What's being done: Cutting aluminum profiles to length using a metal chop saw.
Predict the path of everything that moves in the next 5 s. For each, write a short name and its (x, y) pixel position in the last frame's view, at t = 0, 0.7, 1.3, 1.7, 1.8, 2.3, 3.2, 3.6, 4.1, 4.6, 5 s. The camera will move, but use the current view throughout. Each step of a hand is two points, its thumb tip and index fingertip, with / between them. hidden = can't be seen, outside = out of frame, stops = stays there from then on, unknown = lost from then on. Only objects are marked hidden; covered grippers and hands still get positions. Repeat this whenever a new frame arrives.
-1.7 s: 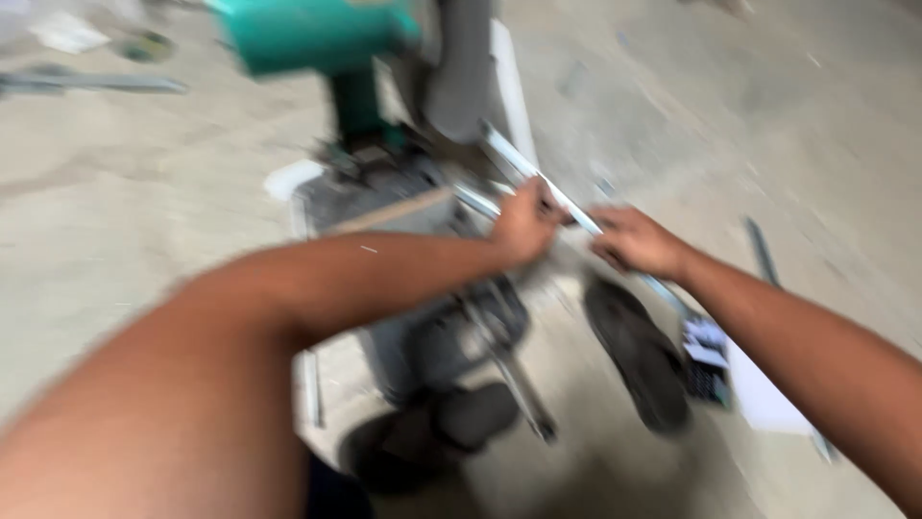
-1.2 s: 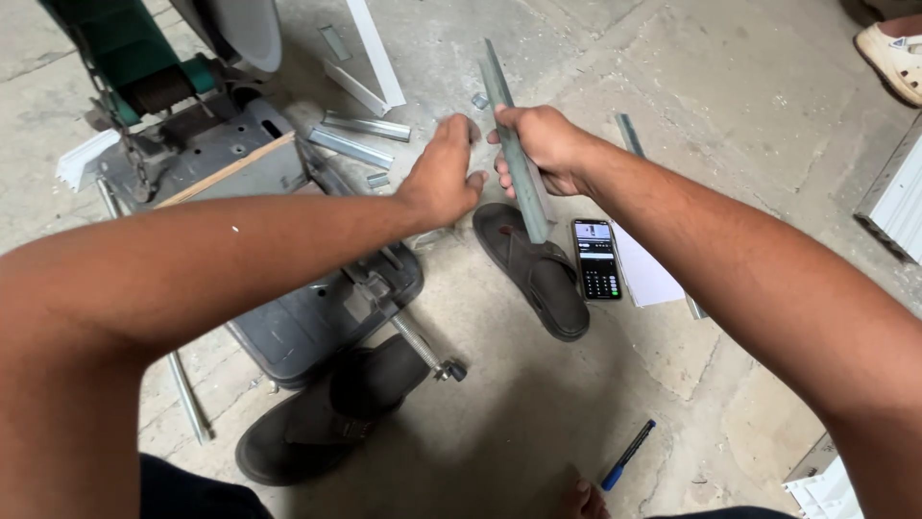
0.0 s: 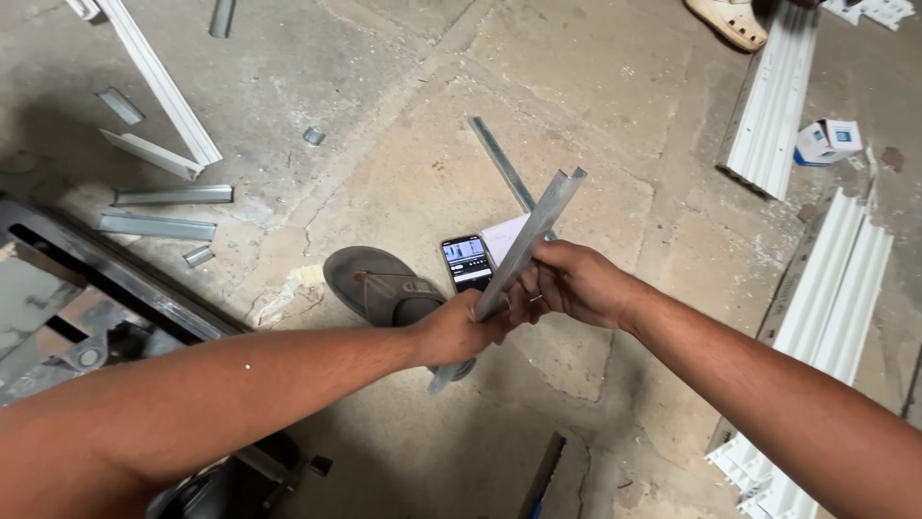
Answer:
shorter gray metal channel: (507, 277) (505, 319) (467, 369) (465, 373) (464, 372) (463, 370) (467, 389) (486, 373) (470, 369) stops
longer gray metal channel: (516, 185) (516, 185) (533, 217) (526, 220) (526, 221) (543, 223) (545, 201) (639, 304) outside outside outside
left hand: (514, 320)/(503, 338) (513, 340)/(496, 348) (485, 382)/(471, 372) (484, 387)/(470, 377) (484, 388)/(469, 378) (481, 386)/(468, 375) (477, 400)/(461, 385) (482, 397)/(465, 377) (477, 396)/(449, 366) stops
right hand: (536, 241)/(541, 287) (615, 296)/(630, 321) (582, 309)/(595, 295) (579, 310)/(586, 299) (569, 312)/(577, 298) (593, 295)/(573, 292) (564, 296)/(579, 292) (629, 430)/(648, 428) outside outside outside

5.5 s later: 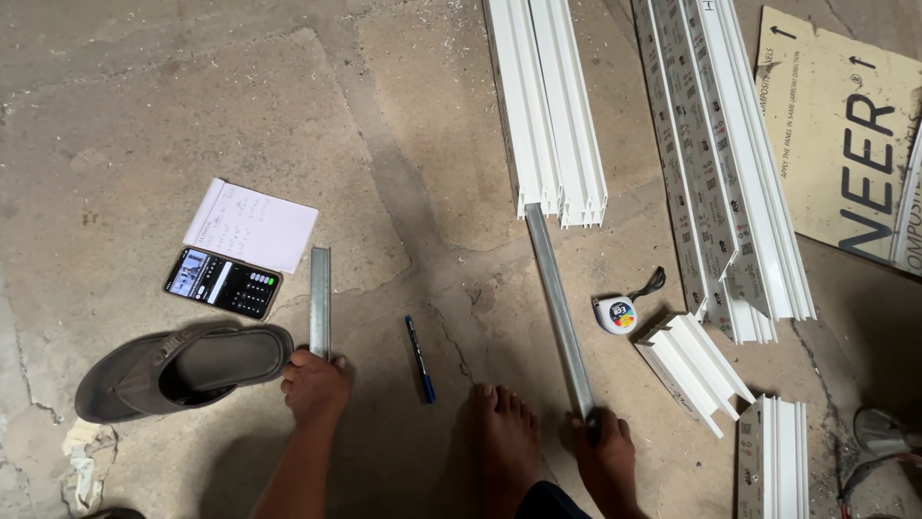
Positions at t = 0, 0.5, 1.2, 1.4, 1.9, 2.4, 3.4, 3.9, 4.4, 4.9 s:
shorter gray metal channel: (320, 353) (312, 353) (315, 357) (390, 336) (542, 295) (540, 277) (529, 263) (528, 225) (527, 223) (528, 210)
longer gray metal channel: (562, 313) (524, 235) hidden hidden hidden hidden hidden hidden hidden hidden
left hand: (344, 359)/(303, 362) (337, 361)/(296, 363) (337, 359)/(302, 362) (409, 341)/(396, 344) (426, 357)/(378, 341) (376, 381)/(315, 351) stops
right hand: (573, 417)/(587, 418) (522, 323)/(557, 308) (506, 306)/(517, 301) (468, 377)/(469, 347) (540, 340)/(555, 322) (536, 312)/(556, 296) (513, 318)/(553, 313) (523, 288)/(545, 276) (525, 293)/(529, 260) (526, 254)/(535, 225)

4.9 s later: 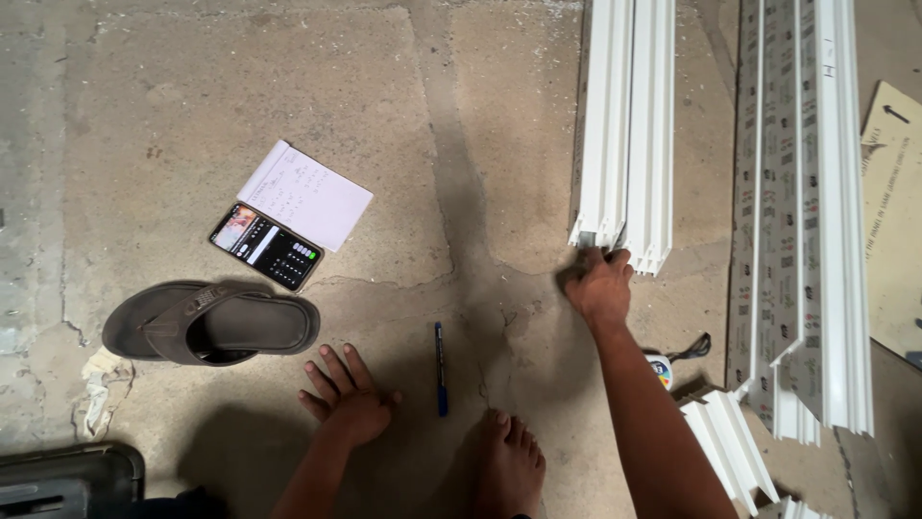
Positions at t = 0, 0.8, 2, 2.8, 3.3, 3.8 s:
left hand: (398, 392)/(344, 346) (401, 390)/(346, 344) (419, 386)/(363, 340) (395, 433)/(338, 411) unknown
right hand: (574, 284)/(588, 255) (571, 276)/(586, 231) (571, 283)/(586, 252) (360, 425)/(373, 417) unknown

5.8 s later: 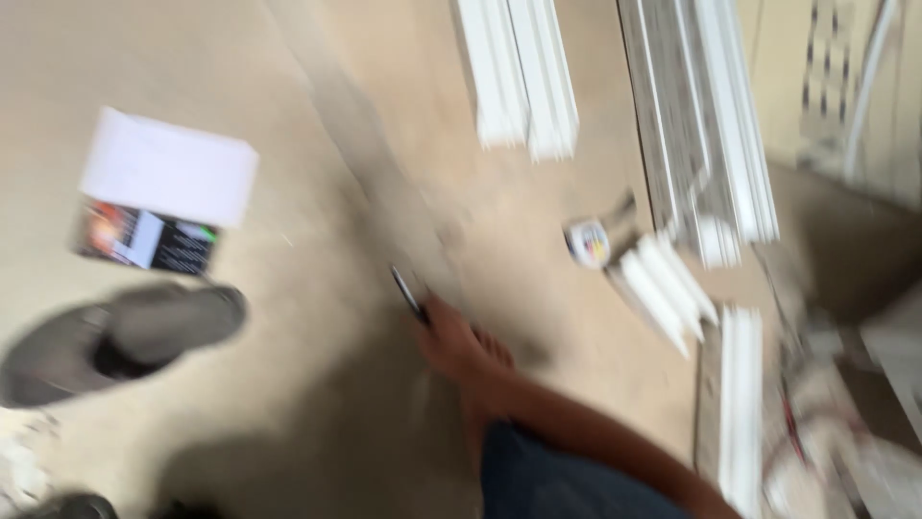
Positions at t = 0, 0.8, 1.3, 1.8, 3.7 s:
blue and black marker pen: (413, 301) (466, 304) hidden hidden hidden
right hand: (420, 320)/(423, 314) (454, 327)/(476, 305) unknown

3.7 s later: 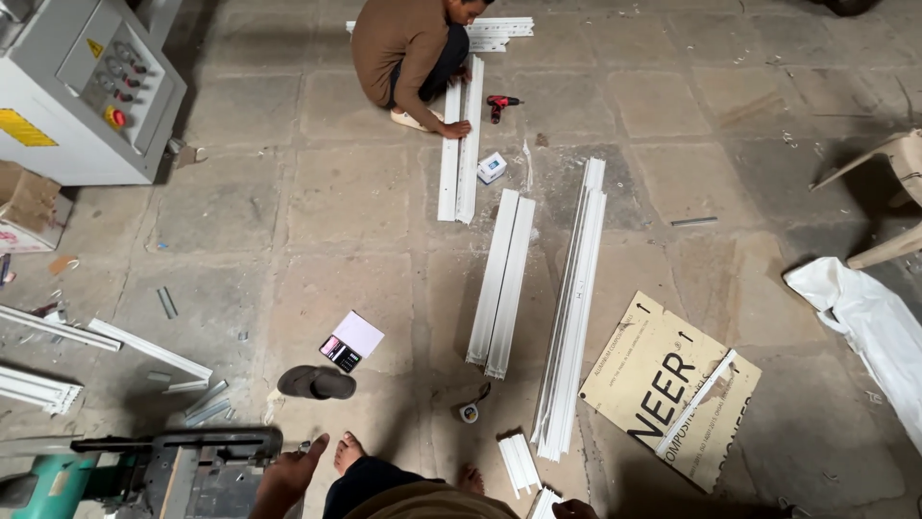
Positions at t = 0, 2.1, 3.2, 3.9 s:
blue and black marker pen: hidden hidden (241, 468) (408, 468)
left hand: (310, 460)/(327, 434) (327, 454)/(309, 477) (228, 407)/(241, 424) (414, 468)/(414, 482)

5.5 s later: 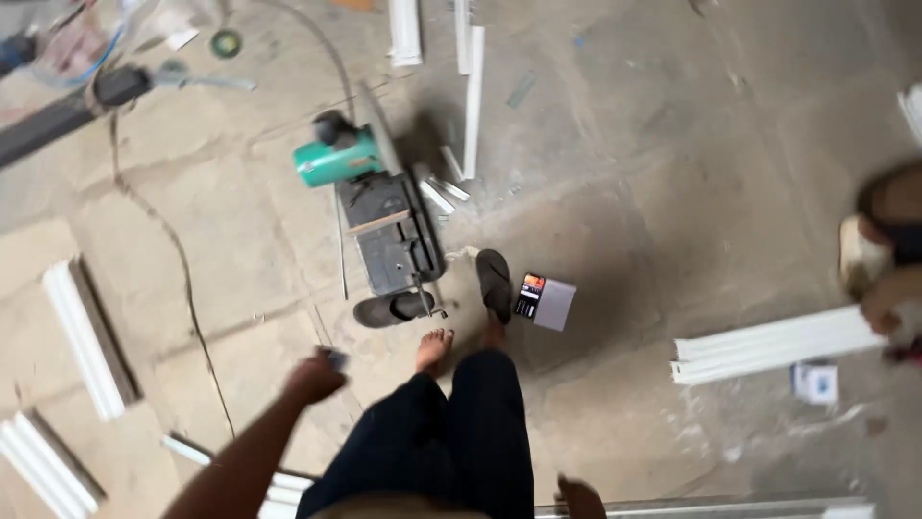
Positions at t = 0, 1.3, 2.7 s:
blue and black marker pen: hidden outside (343, 470)
white and blue tape measure: (333, 359) outside (377, 455)
left hand: (346, 385)/(324, 362) outside (387, 429)/(389, 427)

